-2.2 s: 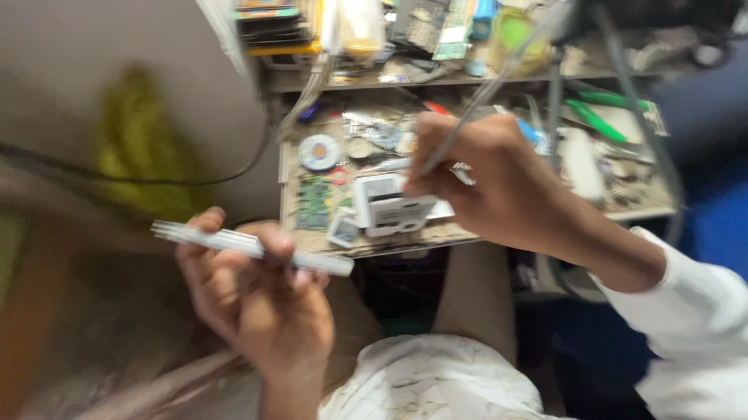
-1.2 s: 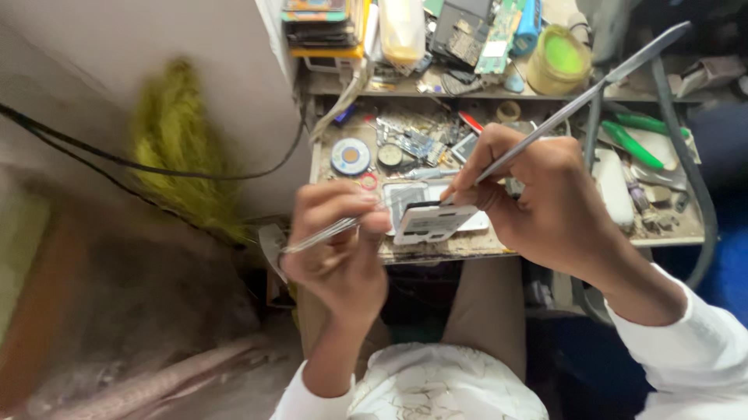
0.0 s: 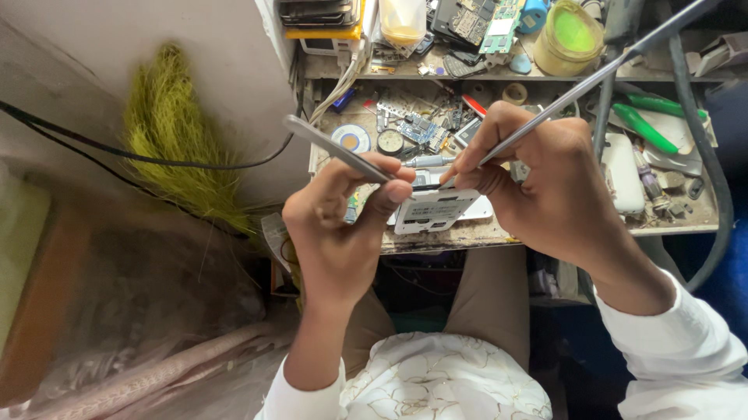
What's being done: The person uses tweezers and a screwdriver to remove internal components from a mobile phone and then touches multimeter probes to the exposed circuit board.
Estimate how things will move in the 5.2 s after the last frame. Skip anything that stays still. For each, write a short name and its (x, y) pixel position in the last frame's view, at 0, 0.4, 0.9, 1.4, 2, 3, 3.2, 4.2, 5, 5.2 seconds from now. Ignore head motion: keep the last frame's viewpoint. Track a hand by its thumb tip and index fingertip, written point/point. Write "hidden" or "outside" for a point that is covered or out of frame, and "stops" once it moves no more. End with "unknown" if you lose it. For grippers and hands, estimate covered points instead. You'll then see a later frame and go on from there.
metal tweezers: (348, 156) (340, 159) (329, 166) (326, 162) (324, 180) (318, 148) (332, 142) (330, 147) stops
long metal pry tool: (581, 90) (573, 86) (596, 87) (644, 115) (454, 78) (605, 72) (541, 148) (631, 104) (444, 71) (425, 72)
white phone with back cover off: (432, 210) (432, 210) (431, 204) (437, 200) (432, 206) (429, 190) (439, 193) (437, 198) stops
left hand: (408, 185)/(395, 172) (399, 179)/(390, 172) (392, 181)/(387, 175) (393, 178)/(387, 169) (392, 181)/(387, 181) (385, 161)/(377, 155) (402, 160)/(389, 155) (393, 164)/(386, 159) stops
right hand: (458, 166)/(471, 163) (459, 163)/(471, 158) (490, 144)/(510, 138) (495, 160)/(507, 165) (473, 147)/(458, 140) (521, 101)/(527, 104) (495, 144)/(498, 141) (484, 146)/(501, 148) (446, 140)/(443, 131) (429, 139)/(426, 131)

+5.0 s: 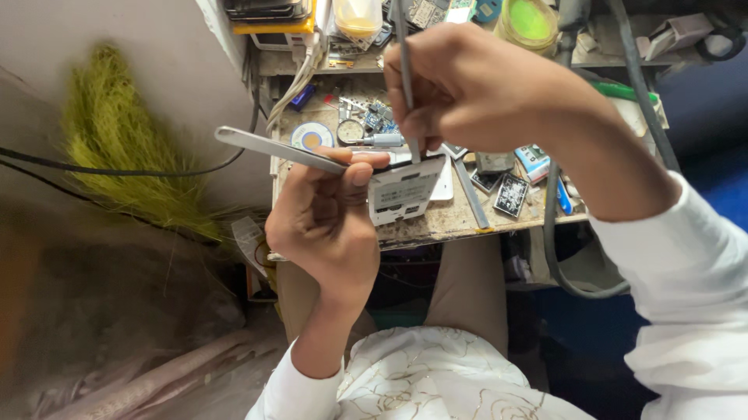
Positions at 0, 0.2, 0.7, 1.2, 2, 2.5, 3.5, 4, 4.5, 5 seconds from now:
metal tweezers: (292, 153) (294, 150) (306, 140) (299, 139) (310, 124) (310, 129) (355, 139) (329, 120) (350, 101) (348, 114)
long metal pry tool: (406, 64) (387, 66) (410, 62) (482, 74) (497, 72) (490, 72) (496, 78) (500, 83) (495, 79) (506, 83)
left hand: (362, 162)/(351, 155) (360, 162)/(352, 157) (372, 160)/(362, 152) (364, 154)/(351, 146) (371, 153)/(366, 143) (365, 156)/(354, 138) (409, 156)/(403, 138) (395, 142)/(378, 130) (415, 141)/(399, 131) (401, 148)/(393, 140)
right hand: (414, 134)/(410, 124) (397, 134)/(393, 125) (423, 128)/(415, 120) (445, 123)/(422, 130) (461, 124)/(437, 131) (451, 131)/(432, 137) (459, 132)/(437, 136) (454, 131)/(440, 141) (462, 137)/(441, 141) (452, 138)/(447, 140)

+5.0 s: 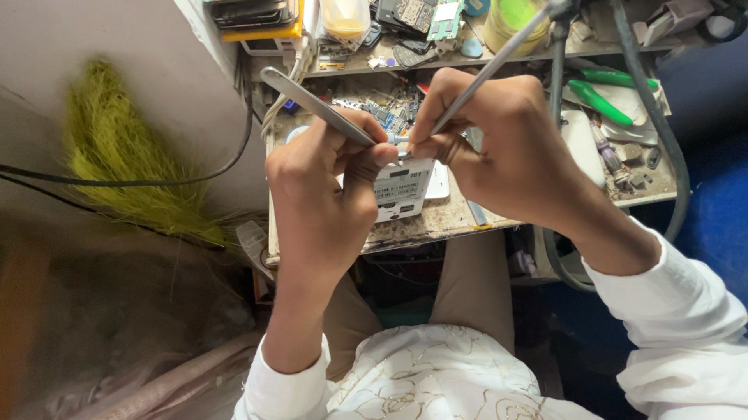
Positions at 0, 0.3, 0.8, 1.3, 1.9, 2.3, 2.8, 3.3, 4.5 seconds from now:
metal tweezers: (327, 113) (323, 117) (322, 116) (321, 123) (307, 129) (300, 121) (297, 120) (231, 161) (287, 203)
long metal pry tool: (485, 75) (527, 65) (550, 74) (592, 125) (579, 126) (569, 128) (494, 213) (515, 210) (536, 295)
white phone with back cover off: (401, 189) (401, 188) (402, 185) (403, 185) (402, 182) (410, 177) (405, 170) (418, 179) (440, 257)
left hand: (383, 144)/(373, 137) (382, 146)/(372, 138) (385, 143)/(374, 135) (385, 142)/(376, 138) (371, 150)/(372, 139) (377, 142)/(365, 133) (380, 131)/(367, 124) (312, 173)/(305, 152) (403, 254)/(392, 221)
right hand: (435, 133)/(428, 135) (447, 112)/(462, 108) (452, 125)/(462, 125) (464, 136)/(481, 140) (463, 134)/(488, 139) (468, 136)/(487, 135) (430, 166)/(435, 133) (450, 164)/(454, 145) (472, 240)/(475, 219)

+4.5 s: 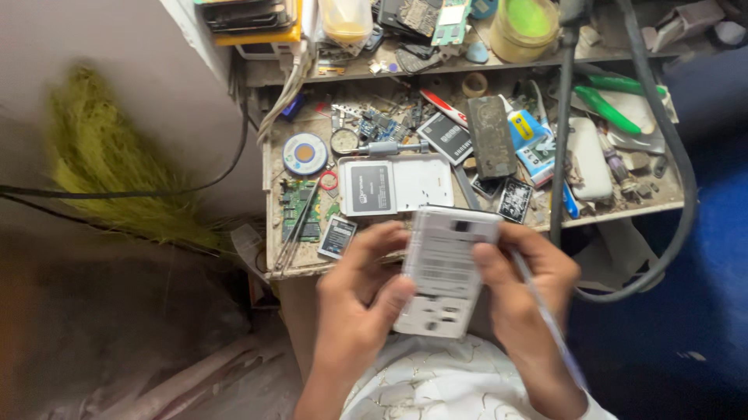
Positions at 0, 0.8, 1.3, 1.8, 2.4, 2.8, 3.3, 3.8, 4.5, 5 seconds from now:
long metal pry tool: (543, 313) hidden hidden hidden hidden hidden hidden (515, 204) stops
white phone with back cover off: (445, 272) (371, 302) (377, 291) (358, 273) (351, 265) (346, 269) (345, 270) (298, 289) (305, 291) (309, 291)
grey precision screwdriver: (382, 148) (382, 148) (383, 150) (421, 97) (439, 222) (430, 223) (456, 172) (416, 110) hidden hidden
left hand: (408, 274)/(395, 236) (381, 323)/(365, 261) (383, 313)/(368, 254) (363, 298)/(353, 241) (361, 286)/(343, 230) (358, 288)/(342, 235) (358, 289)/(340, 240) (311, 303)/(292, 260) (315, 307)/(305, 264) (317, 308)/(307, 267)
right hand: (477, 252)/(480, 229) (518, 182)/(552, 194) (386, 165)/(382, 142) (426, 108)/(426, 92) (440, 229)/(441, 207) (436, 232)/(434, 212) (456, 156)/(434, 173) (402, 120)/(408, 122) (393, 115)/(399, 118) (386, 111)/(405, 111)

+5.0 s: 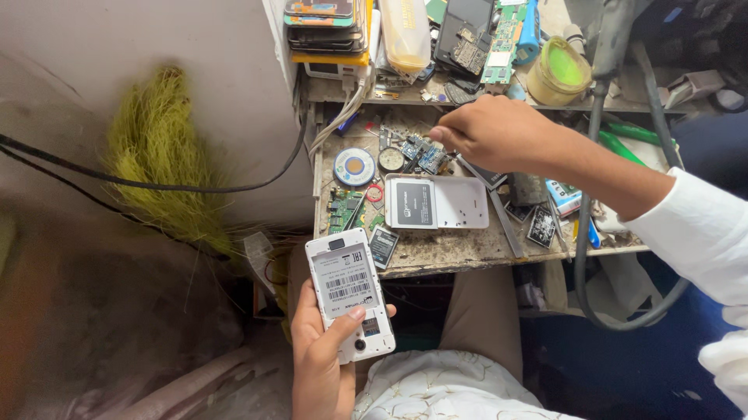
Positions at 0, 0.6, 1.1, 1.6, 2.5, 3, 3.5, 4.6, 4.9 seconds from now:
white phone with back cover off: (349, 294) (365, 294) (376, 286) (402, 299) (411, 299) (412, 299) (413, 301) (430, 308) (430, 309)
grey precision screwdriver: hidden (459, 142) (508, 160) (514, 283) (515, 291) (505, 285) (509, 286) (522, 280) (518, 276)
left hand: (359, 310)/(347, 272) (375, 310)/(361, 262) (387, 304)/(373, 257) (413, 318)/(401, 272) (420, 323)/(409, 276) (422, 324)/(408, 274) (423, 325)/(409, 277) (384, 296)/(412, 247) (386, 296)/(414, 248)
right hand: (433, 135)/(446, 138) (452, 142)/(451, 140) (510, 191)/(495, 135) (515, 292)/(512, 262) (518, 299)/(535, 288) (506, 293)/(525, 284) (508, 292)/(531, 281) (516, 283)/(531, 267) (513, 275)/(523, 263)

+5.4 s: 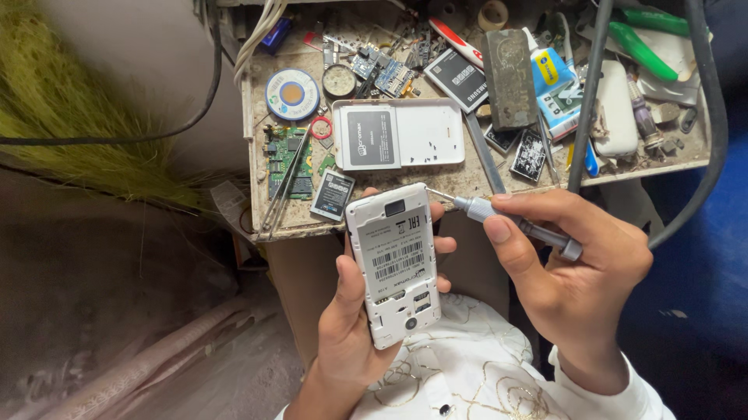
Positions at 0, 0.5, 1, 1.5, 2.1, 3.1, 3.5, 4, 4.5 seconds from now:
white phone with back cover off: (394, 264) (401, 266) (390, 259) (400, 262) (405, 262) (405, 261) (402, 260) (378, 268) (363, 288)
grey precision screwdriver: (500, 217) (499, 215) (482, 194) (493, 205) (508, 196) (503, 192) (541, 182) (504, 124) (477, 103)
left hand: (337, 256)/(380, 191) (363, 269)/(400, 206) (348, 252)/(398, 208) (352, 252)/(408, 209) (359, 250)/(417, 209) (360, 247)/(415, 207) (352, 247)/(409, 200) (331, 265)/(381, 208) (314, 284)/(365, 226)
right hand: (494, 215)/(507, 203) (491, 196)/(499, 195) (464, 206)/(465, 182) (471, 217)/(484, 177) (473, 224)/(491, 149) (475, 208)/(476, 168) (515, 189)/(519, 166) (510, 134)/(501, 101) (461, 113)/(456, 94)

